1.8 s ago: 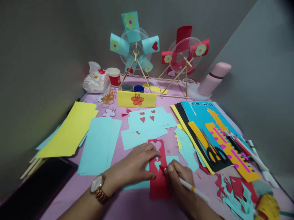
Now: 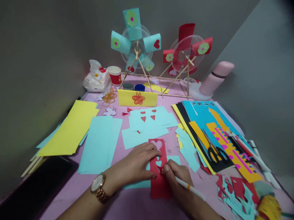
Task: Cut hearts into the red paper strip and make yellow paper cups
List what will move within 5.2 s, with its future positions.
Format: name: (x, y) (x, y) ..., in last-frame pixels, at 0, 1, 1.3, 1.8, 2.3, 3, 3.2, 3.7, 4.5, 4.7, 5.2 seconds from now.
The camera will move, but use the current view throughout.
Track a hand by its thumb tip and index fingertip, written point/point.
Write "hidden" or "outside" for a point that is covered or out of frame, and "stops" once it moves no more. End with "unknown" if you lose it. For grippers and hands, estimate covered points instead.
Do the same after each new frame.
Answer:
right hand: (165, 165)/(163, 178) (168, 165)/(168, 180) (167, 163)/(165, 175) (168, 162)/(164, 173) (169, 161)/(166, 174) (169, 163)/(167, 178) (169, 165)/(167, 180) (169, 166)/(169, 181) (165, 164)/(164, 176) stops

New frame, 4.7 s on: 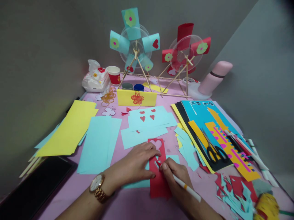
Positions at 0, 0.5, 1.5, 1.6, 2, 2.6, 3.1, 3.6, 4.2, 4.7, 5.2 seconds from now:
white marker with red tip: (180, 182) (180, 182) (184, 183) (185, 183) (185, 183) (183, 183) (183, 182) (184, 183) (184, 183) (181, 182) (181, 182)

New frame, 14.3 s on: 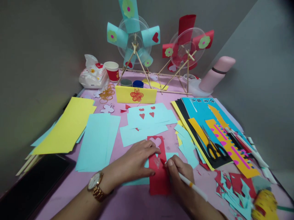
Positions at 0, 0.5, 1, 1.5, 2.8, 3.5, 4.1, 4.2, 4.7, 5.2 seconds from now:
right hand: (169, 159)/(167, 172) (166, 160)/(164, 173) (168, 159)/(165, 172) (167, 160)/(165, 174) (166, 162)/(165, 176) (167, 163)/(165, 176) (166, 165)/(168, 181) (167, 164)/(168, 181) (169, 159)/(167, 173) (169, 164)/(168, 179)

